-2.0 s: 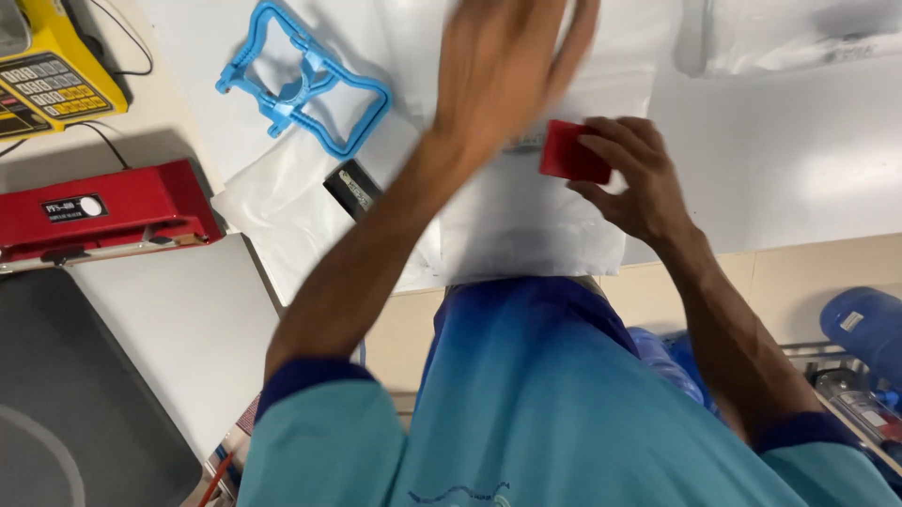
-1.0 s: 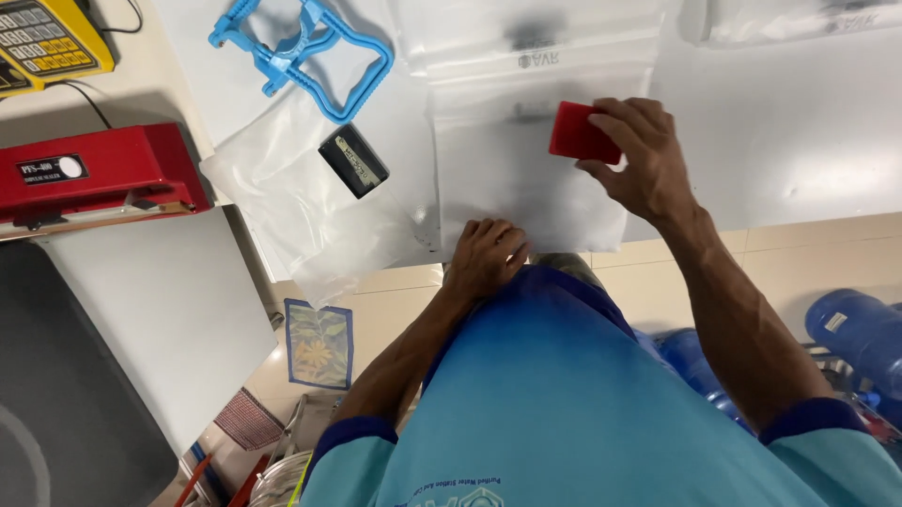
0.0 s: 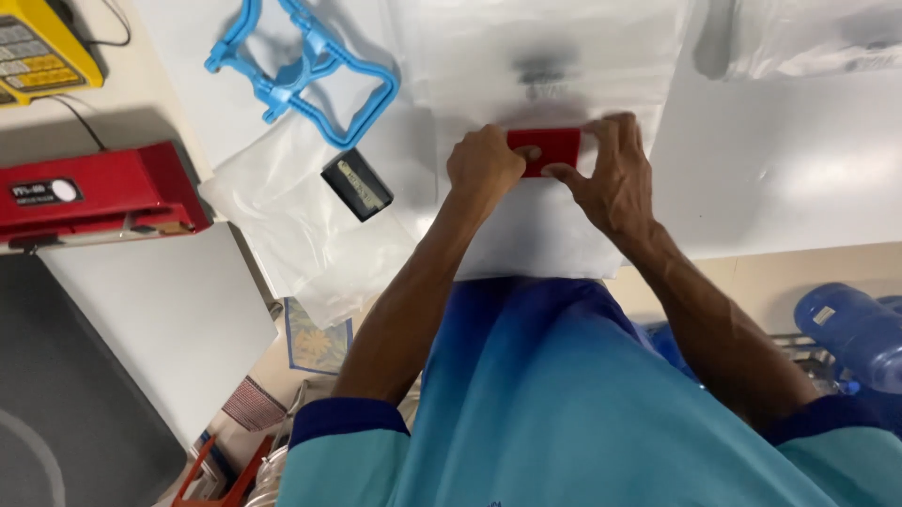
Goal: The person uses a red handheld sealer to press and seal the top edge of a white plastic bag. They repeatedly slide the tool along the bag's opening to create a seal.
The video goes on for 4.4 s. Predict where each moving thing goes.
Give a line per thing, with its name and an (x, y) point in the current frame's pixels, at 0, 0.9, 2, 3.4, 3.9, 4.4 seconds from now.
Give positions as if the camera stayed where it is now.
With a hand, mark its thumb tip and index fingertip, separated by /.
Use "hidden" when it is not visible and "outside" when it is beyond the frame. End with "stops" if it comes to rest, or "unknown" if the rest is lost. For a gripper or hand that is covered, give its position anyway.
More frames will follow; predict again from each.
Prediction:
red rectangular stamp tool: (544, 151) (545, 143) (724, 234) (547, 141) (548, 137) (551, 127)
left hand: (524, 149)/(507, 156) (527, 166)/(507, 181) unknown
right hand: (542, 167)/(575, 134) (548, 162)/(585, 134) (708, 255)/(739, 234) (555, 163)/(556, 126) (547, 166)/(570, 118) (547, 147)/(590, 147)

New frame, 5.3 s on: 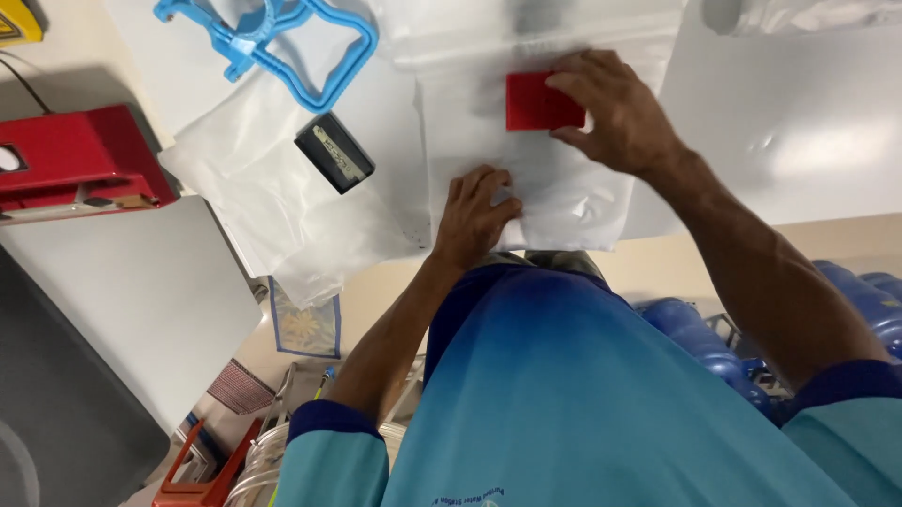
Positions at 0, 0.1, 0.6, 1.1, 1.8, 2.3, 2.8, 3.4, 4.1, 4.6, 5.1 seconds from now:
red rectangular stamp tool: (544, 101) (606, 60) (715, 176) (622, 161) (727, 213) (649, 186) (548, 113) (552, 108) (542, 92) (549, 112) (756, 136)
translucent white plastic bag: (530, 158) (530, 158) (536, 125) (550, 51) (537, 127) (537, 46) (541, 8) (541, 8) (541, 8) (541, 8) hidden
translucent white plastic bag: hidden hidden hidden hidden hidden (533, 169) (533, 169) (533, 169) (533, 169) (533, 169) (568, 49)
left hand: (517, 209)/(514, 213) (517, 213)/(514, 217) (510, 146)/(496, 157) (526, 2)/(504, 25) (527, 172)/(516, 183) outside/(513, 4) unknown
right hand: (560, 133)/(565, 79) (609, 120)/(630, 62) (694, 214)/(728, 174) (615, 197)/(643, 148) (713, 258)/(752, 201) (640, 219)/(673, 174) (551, 143)/(560, 102) (549, 120)/(603, 83) (544, 108)/(590, 108) (549, 145)/(545, 92) (720, 179)/(759, 133)

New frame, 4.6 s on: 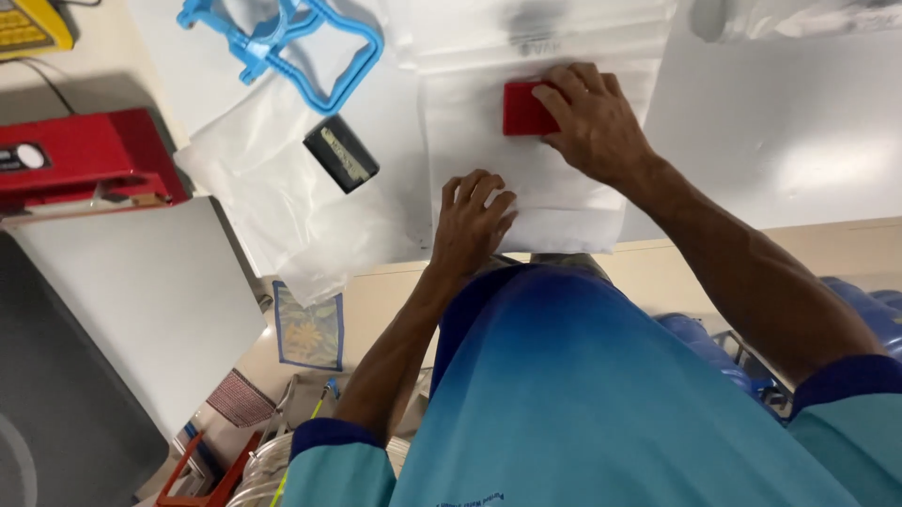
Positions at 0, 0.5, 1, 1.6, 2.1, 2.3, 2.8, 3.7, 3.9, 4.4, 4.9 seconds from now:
red rectangular stamp tool: (538, 107) (733, 124) (539, 108) (544, 96) (541, 104) (541, 96) (542, 105) (541, 100) (542, 97) (545, 95) (537, 99)
translucent white plastic bag: (530, 162) (558, 52) (533, 23) (533, 23) (533, 23) (533, 23) (533, 23) hidden hidden hidden hidden
left hand: (512, 211)/(510, 195) (482, 60)/(494, 57) unknown
right hand: (540, 140)/(534, 87) (703, 166)/(736, 120) (550, 131)/(547, 96) (540, 115)/(588, 103) (540, 112)/(582, 110) (544, 111)/(581, 109) (545, 138)/(549, 76) (543, 128)/(544, 87) (541, 118)/(542, 88) (554, 117)/(591, 108) (549, 111)/(588, 112)

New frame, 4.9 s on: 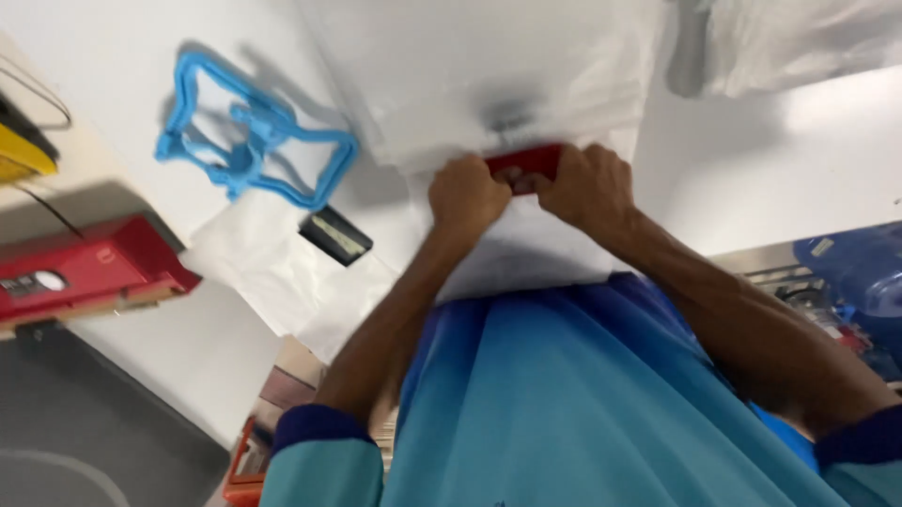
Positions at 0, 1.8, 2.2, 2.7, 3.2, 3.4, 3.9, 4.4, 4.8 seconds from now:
red rectangular stamp tool: (523, 168) (527, 192) (526, 187) (524, 169) (526, 178) (522, 187) (723, 234) (522, 189) (523, 177)
translucent white plastic bag: hidden (522, 220) (522, 220) (522, 220) (522, 220) (522, 220) (521, 195) (517, 73) (517, 73)
left hand: (501, 182)/(489, 188) (509, 167)/(497, 143) (520, 187)/(493, 197) (511, 186)/(487, 190) (523, 197)/(489, 212) (516, 279)/(506, 264) (498, 251)/(494, 252) unknown
right hand: (536, 180)/(575, 171) (533, 214)/(529, 192) (526, 213)/(525, 189) (540, 190)/(568, 188) (525, 191)/(577, 165) (528, 219)/(528, 178) (698, 254)/(737, 230) (535, 206)/(526, 183) (525, 208)/(547, 164)

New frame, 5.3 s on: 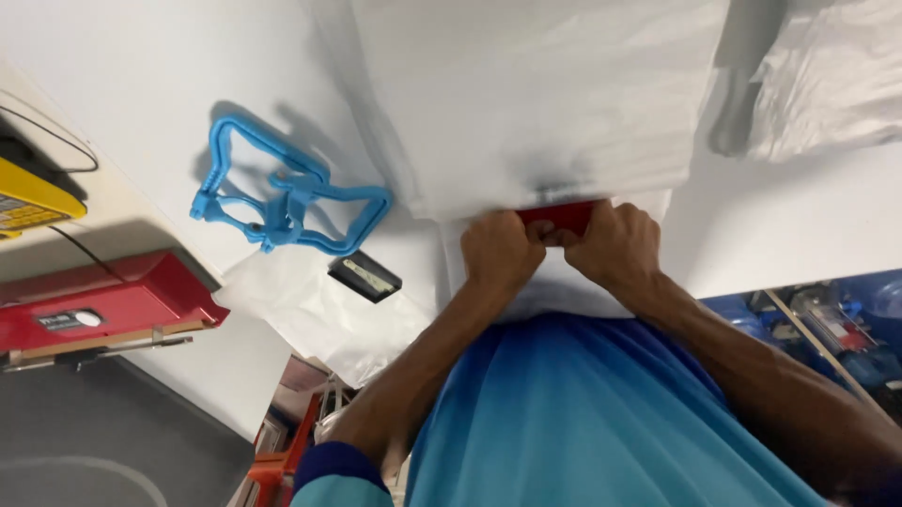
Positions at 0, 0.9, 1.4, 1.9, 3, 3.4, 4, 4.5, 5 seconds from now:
red rectangular stamp tool: (555, 221) (638, 239) (629, 293) (625, 281) (777, 336) (739, 338) (730, 335) (621, 296) (556, 249)
translucent white plastic bag: (550, 258) (541, 255) hidden hidden (551, 286) (551, 286) (544, 234) (546, 187) (548, 130)
left hand: (535, 233)/(517, 242) (534, 304)/(529, 304) unknown
right hand: (563, 237)/(594, 226) (635, 264)/(653, 251) (630, 306)/(646, 293) (621, 299)/(636, 281) (747, 353)/(791, 348) (717, 355)/(760, 352) (711, 353)/(746, 343) (622, 308)/(638, 295) (567, 262)/(569, 250)

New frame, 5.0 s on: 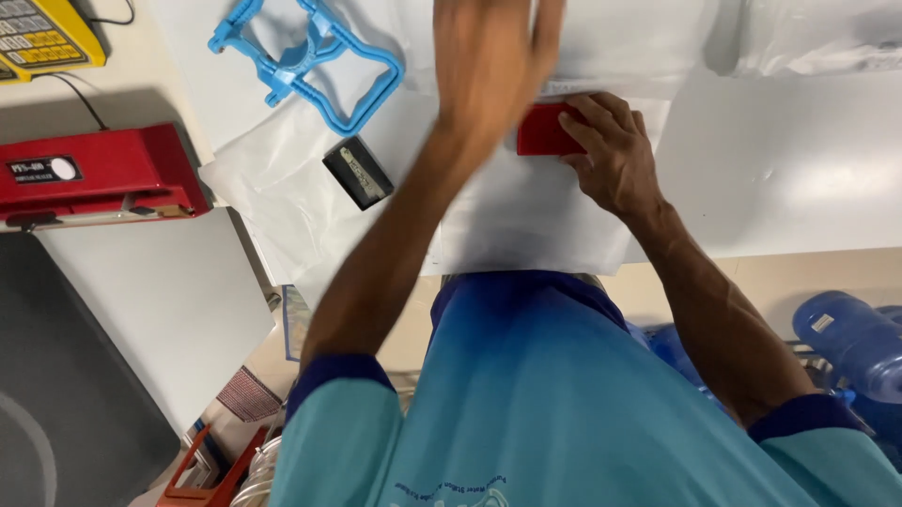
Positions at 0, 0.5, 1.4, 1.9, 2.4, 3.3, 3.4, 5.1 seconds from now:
red rectangular stamp tool: (552, 128) (553, 129) (551, 118) (626, 88) (583, 174) (551, 131) (547, 119) (557, 132)
translucent white plastic bag: (538, 183) (538, 183) (538, 183) (536, 185) (557, 60) (546, 50) (546, 50) hidden
left hand: (559, 25)/(546, 38) (534, 130)/(516, 135) (535, 129)/(510, 148) (518, 222)/(515, 223) (505, 65)/(509, 70) (532, 127)/(511, 134) (528, 121)/(510, 132) (556, 30)/(544, 14)
right hand: (562, 153)/(566, 119) (554, 151)/(591, 114) (559, 140)/(598, 133) (627, 134)/(645, 89) (580, 201)/(597, 163) (554, 140)/(590, 131) (556, 145)/(590, 146) (556, 158)/(553, 117)

